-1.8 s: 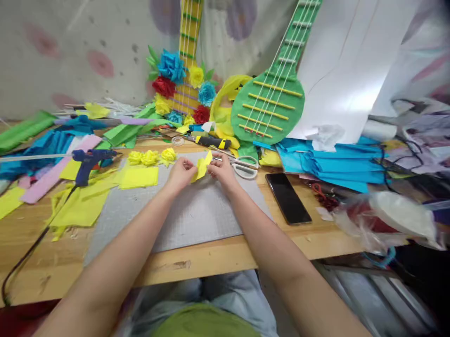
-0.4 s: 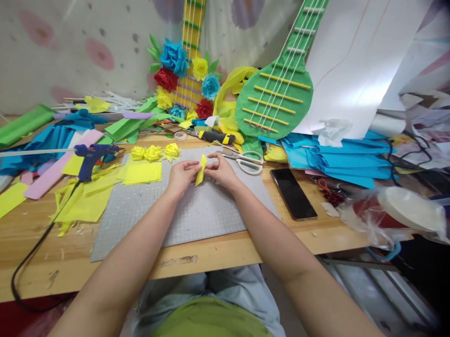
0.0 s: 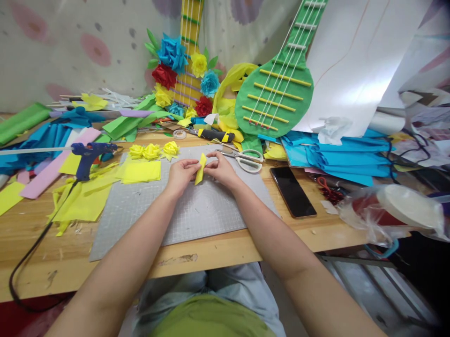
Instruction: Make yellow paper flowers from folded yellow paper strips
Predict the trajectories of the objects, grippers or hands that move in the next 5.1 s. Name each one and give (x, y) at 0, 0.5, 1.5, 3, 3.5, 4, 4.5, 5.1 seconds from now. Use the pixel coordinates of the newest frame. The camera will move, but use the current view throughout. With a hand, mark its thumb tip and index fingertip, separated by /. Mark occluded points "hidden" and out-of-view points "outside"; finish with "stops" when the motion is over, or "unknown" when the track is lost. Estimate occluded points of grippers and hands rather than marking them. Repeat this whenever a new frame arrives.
folded yellow paper strip: (201, 168) (202, 167) (207, 163) (205, 151) (199, 150) stops
folded yellow paper strip: hidden hidden hidden hidden hidden hidden (146, 171) (155, 164)
left hand: (204, 164)/(200, 162) (206, 165)/(202, 164) (212, 169)/(208, 175) (195, 150)/(195, 155) (175, 143)/(170, 145) (144, 185)/(142, 175) (145, 176)/(143, 177) (163, 157)/(165, 157)
right hand: (203, 171)/(207, 159) (204, 163)/(211, 155) (203, 159)/(212, 152) (224, 149)/(229, 148) (221, 151)/(225, 151) (219, 152)/(222, 154) (217, 152)/(220, 155) (208, 163)/(209, 150)

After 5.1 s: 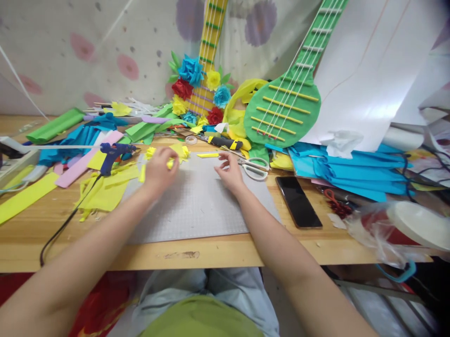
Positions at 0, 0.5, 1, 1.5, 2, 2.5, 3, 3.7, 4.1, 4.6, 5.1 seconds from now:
folded yellow paper strip: (169, 165) (206, 174) (201, 172) stops
left hand: (176, 159)/(177, 159) (208, 181)/(207, 173) (190, 175)/(187, 169) (193, 175)/(186, 165) (192, 172)/(184, 164) (192, 173)/(184, 164) (192, 173)/(185, 165) (193, 172)/(195, 173) (203, 175)/(195, 172) stops
right hand: (215, 167)/(218, 155) (213, 178)/(208, 162) (215, 174)/(215, 162) (215, 174)/(215, 164) (215, 172)/(216, 162) (216, 172)/(216, 163) (215, 171)/(215, 163) (215, 171)/(215, 163) (207, 173)/(214, 161) (217, 174)/(215, 161) (206, 174)/(211, 161)

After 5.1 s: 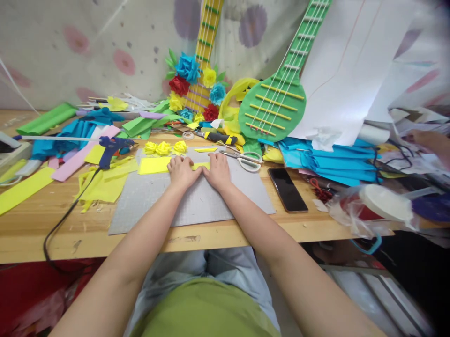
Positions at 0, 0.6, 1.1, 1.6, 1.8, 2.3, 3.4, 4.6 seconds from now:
left hand: (200, 167)/(192, 165) (183, 169)/(191, 166) (196, 171)/(190, 166) (196, 171)/(199, 163) (192, 171)/(197, 165) (194, 171)/(198, 168) (197, 165)/(189, 157) (195, 172)/(196, 171)
right hand: (204, 167)/(208, 155) (214, 165)/(208, 157) (210, 169)/(204, 157) (208, 166)/(203, 165) (212, 165)/(206, 167) (209, 169)/(205, 173) (213, 164)/(203, 164) (203, 170)/(202, 159)

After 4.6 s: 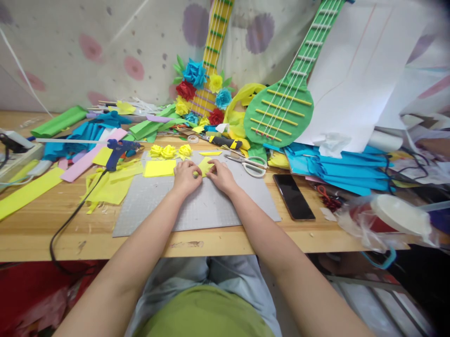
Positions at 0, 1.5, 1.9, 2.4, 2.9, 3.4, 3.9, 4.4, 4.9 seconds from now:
right hand: (208, 174)/(207, 163) (208, 172)/(209, 166) (208, 172)/(209, 167) (209, 172)/(209, 167) (218, 171)/(214, 163) (213, 174)/(212, 165) (216, 175)/(209, 173) (211, 182)/(206, 177) (207, 182)/(206, 177)

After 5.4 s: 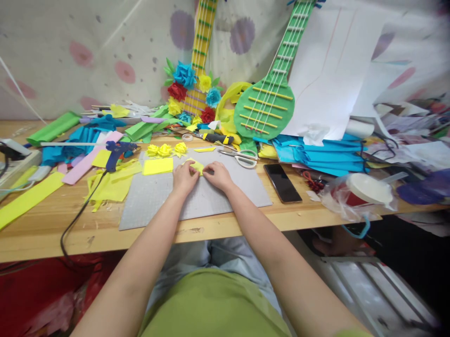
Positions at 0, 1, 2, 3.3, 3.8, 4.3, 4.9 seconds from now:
left hand: (197, 172)/(196, 164) (197, 172)/(196, 172) (200, 174)/(197, 172) (185, 174)/(188, 167) (189, 172)/(191, 168) (190, 175)/(193, 167) (192, 175)/(194, 173)

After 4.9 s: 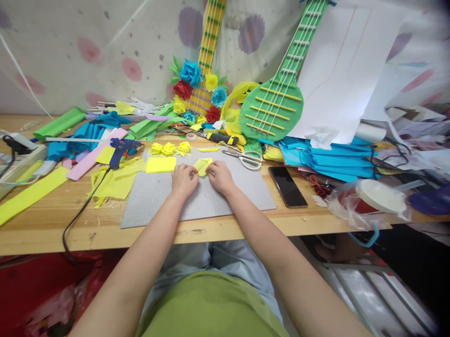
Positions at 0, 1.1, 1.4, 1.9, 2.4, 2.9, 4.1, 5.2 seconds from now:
right hand: (209, 172)/(205, 172) (206, 171)/(207, 173) (206, 171)/(207, 172) (206, 171)/(208, 166) (213, 170)/(208, 165) (210, 171)/(208, 164) (207, 169)/(206, 167) (211, 171)/(211, 161)

